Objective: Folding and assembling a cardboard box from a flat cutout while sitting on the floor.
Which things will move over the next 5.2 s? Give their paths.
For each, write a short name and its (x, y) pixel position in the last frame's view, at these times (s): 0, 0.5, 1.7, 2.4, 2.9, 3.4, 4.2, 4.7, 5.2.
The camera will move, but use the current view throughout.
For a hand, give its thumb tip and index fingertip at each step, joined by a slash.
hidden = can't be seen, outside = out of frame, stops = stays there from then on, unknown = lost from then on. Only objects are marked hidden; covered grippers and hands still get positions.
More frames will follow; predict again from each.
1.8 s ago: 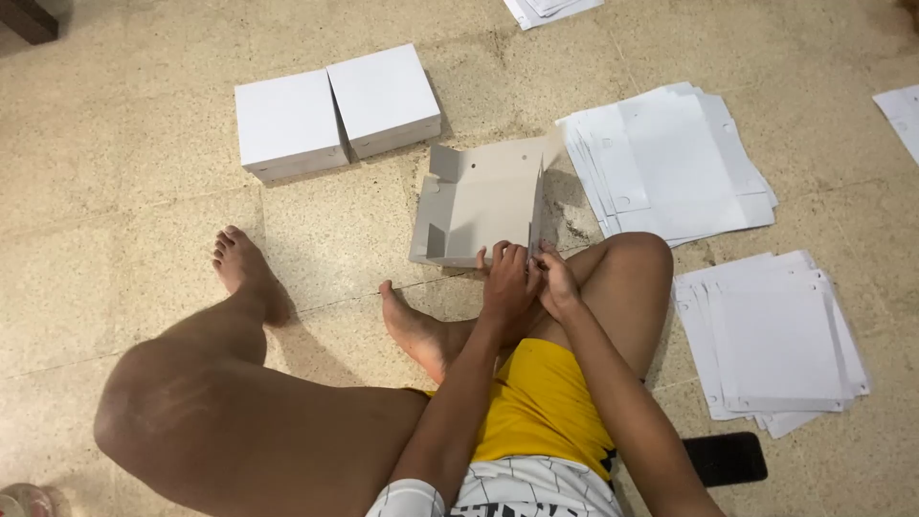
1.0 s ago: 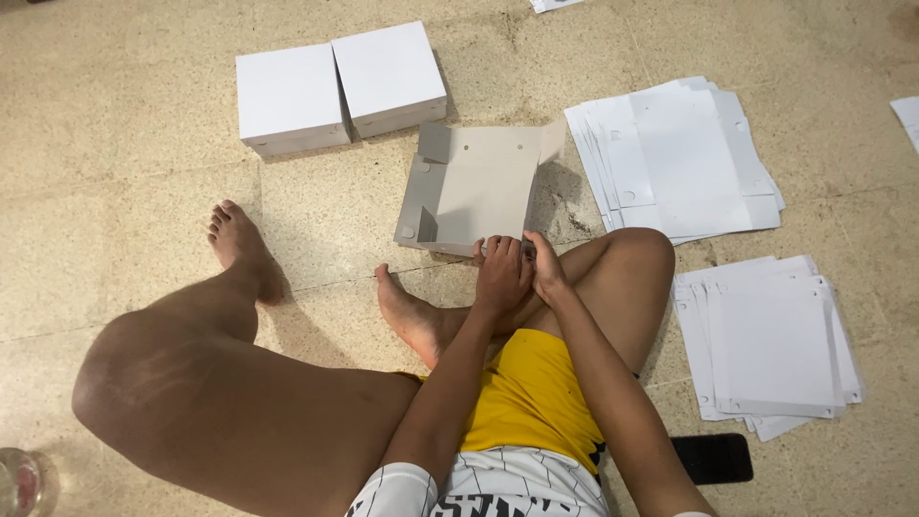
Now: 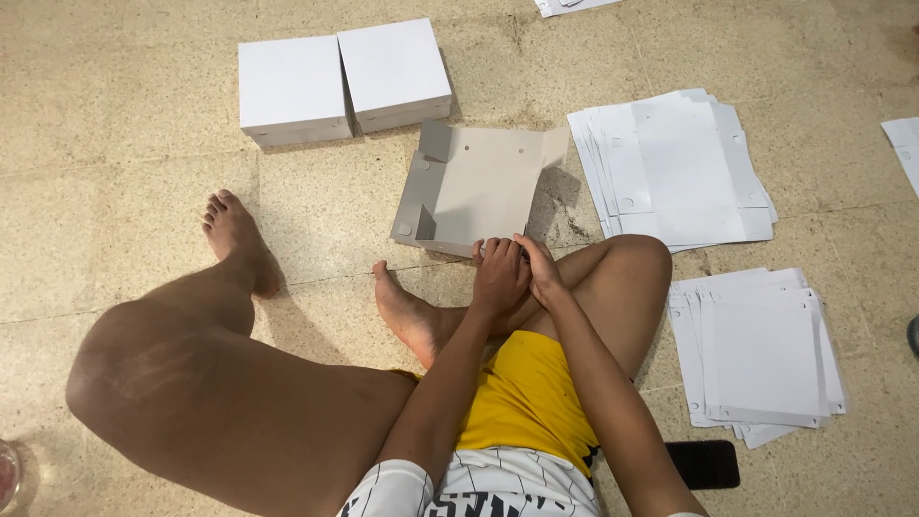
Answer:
left hand: (522, 258)/(518, 255) (522, 259)/(516, 258) (520, 260)/(516, 258) (521, 260)/(516, 260) (521, 259)/(516, 259) (523, 262)/(512, 259) (516, 248)/(517, 253) (535, 231)/(527, 247) (519, 248)/(501, 240)
right hand: (519, 231)/(518, 239) (518, 231)/(517, 240) (515, 233)/(518, 244) (516, 235)/(517, 245) (516, 233)/(515, 244) (515, 232)/(511, 239) (719, 297)/(704, 294) (655, 330)/(653, 333) (672, 366)/(666, 373)

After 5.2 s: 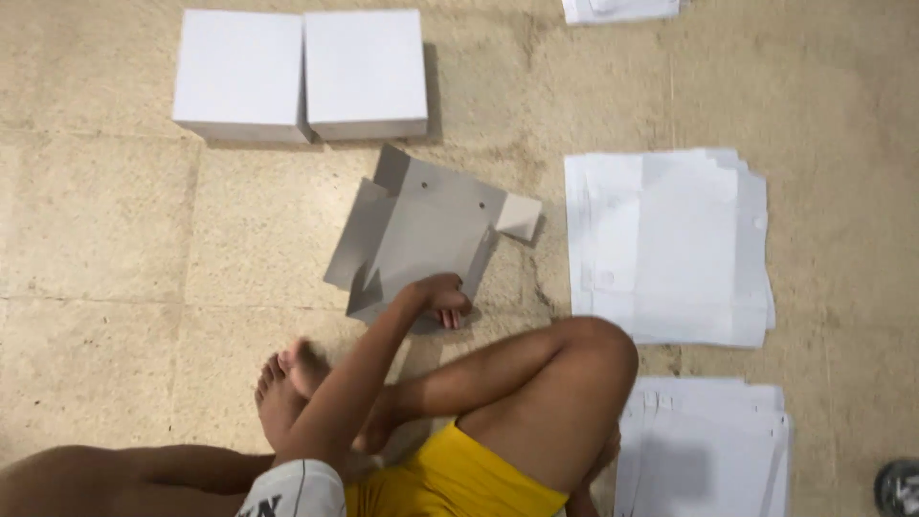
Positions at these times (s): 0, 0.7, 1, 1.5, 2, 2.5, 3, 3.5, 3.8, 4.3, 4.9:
grey and white cardboard box cutout: (428, 244) (432, 250) (425, 243) (403, 254) (417, 287) (450, 306) (461, 292) (455, 299) (432, 311) (442, 306) (441, 302)
left hand: (467, 314)/(458, 289) (471, 311)/(464, 293) (461, 304)/(454, 292) (451, 316)/(447, 303) (415, 396)/(426, 365) (456, 384)/(461, 368) (439, 376)/(450, 363) (427, 380)/(447, 367) (441, 379)/(449, 365) (439, 378)/(450, 366) (443, 371)/(444, 356)
right hand: (606, 464)/(599, 467) (573, 415)/(578, 414) (563, 419)/(572, 416) (595, 397)/(598, 401) (573, 360)/(604, 339) (490, 375)/(501, 347) (569, 313)/(564, 309) (576, 330)/(559, 312) (480, 340)/(516, 323) (489, 340)/(510, 319) (507, 341)/(526, 321)

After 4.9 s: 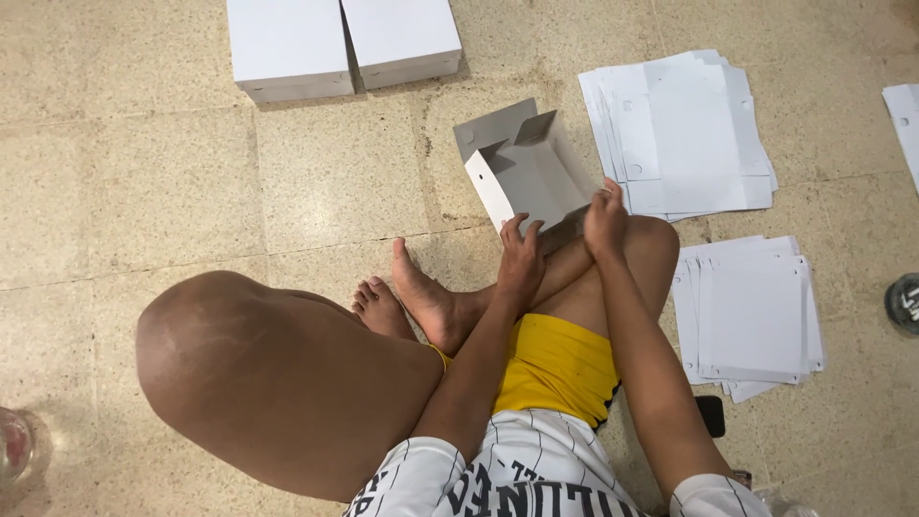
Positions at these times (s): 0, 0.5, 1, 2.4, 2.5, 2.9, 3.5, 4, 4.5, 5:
grey and white cardboard box cutout: (528, 178) (519, 178) (505, 171) (476, 181) stops
left hand: (540, 242)/(542, 223) (526, 252)/(533, 224) (538, 235)/(543, 229) (519, 238)/(519, 232) (524, 242)/(520, 233) (531, 232)/(522, 235) (530, 237)/(524, 232) (524, 234)/(522, 232) (522, 227)/(518, 233) (516, 227)/(514, 234)
right hand: (597, 194)/(606, 180) (587, 210)/(584, 184) (545, 219)/(573, 211) (528, 224)/(523, 225) (527, 223)/(521, 230) (530, 226)/(524, 242) (536, 228)/(524, 238) (536, 224)/(525, 232) (530, 224)/(528, 230) (527, 229)/(526, 234)

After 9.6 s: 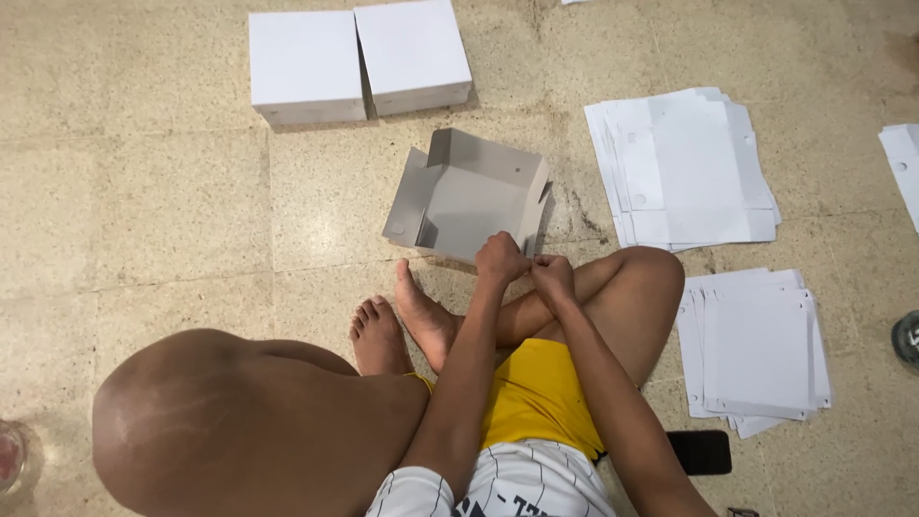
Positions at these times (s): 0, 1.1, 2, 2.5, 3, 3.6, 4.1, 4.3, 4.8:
grey and white cardboard box cutout: (472, 203) (472, 199) (473, 202) (468, 202) (467, 203) (466, 198) (490, 217) stops
left hand: (520, 260)/(512, 257) (527, 256)/(521, 257) (521, 261)/(519, 255) (519, 253)/(512, 252) (521, 243)/(512, 244) (522, 252)/(520, 252) (529, 276)/(526, 272) stops
right hand: (529, 264)/(528, 269) (533, 257)/(530, 264) (528, 255)/(524, 260) (521, 259)/(517, 256) (517, 262)/(518, 259) (520, 265)/(514, 261) (558, 238)/(585, 203) (552, 237)/(566, 206) (545, 232)/(583, 185)

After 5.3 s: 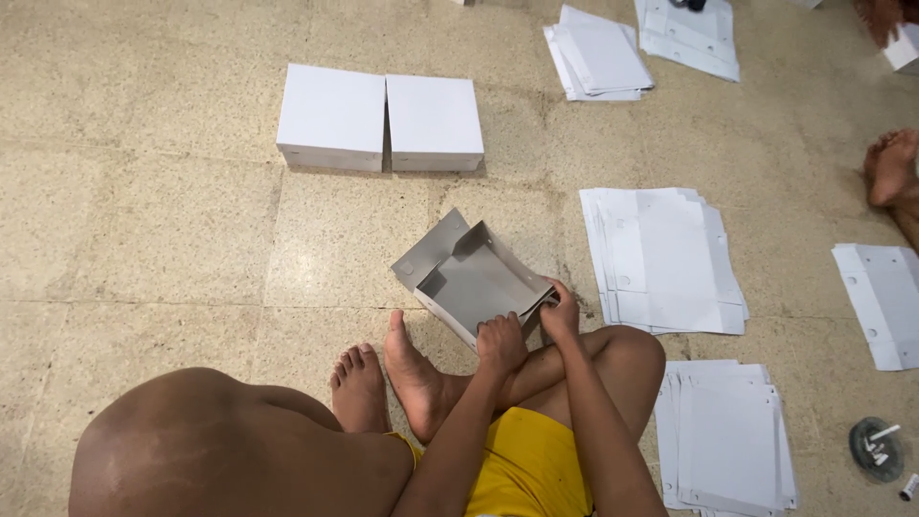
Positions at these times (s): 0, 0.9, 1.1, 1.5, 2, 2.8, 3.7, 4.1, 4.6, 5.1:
left hand: (515, 339)/(509, 328) (520, 337)/(523, 317) (516, 342)/(518, 332) (518, 340)/(520, 331) (517, 337)/(520, 327) (518, 335)/(519, 329) (515, 336)/(521, 327) (515, 335)/(521, 327) (518, 332)/(521, 325) (519, 319)/(521, 312)
right hand: (543, 302)/(543, 274) (527, 310)/(537, 292) (524, 325)/(539, 307) (525, 328)/(537, 309) (527, 328)/(538, 310) (523, 323)/(534, 306) (523, 325)/(532, 308) (525, 326)/(532, 308) (524, 321)/(536, 302) (525, 315)/(545, 311)

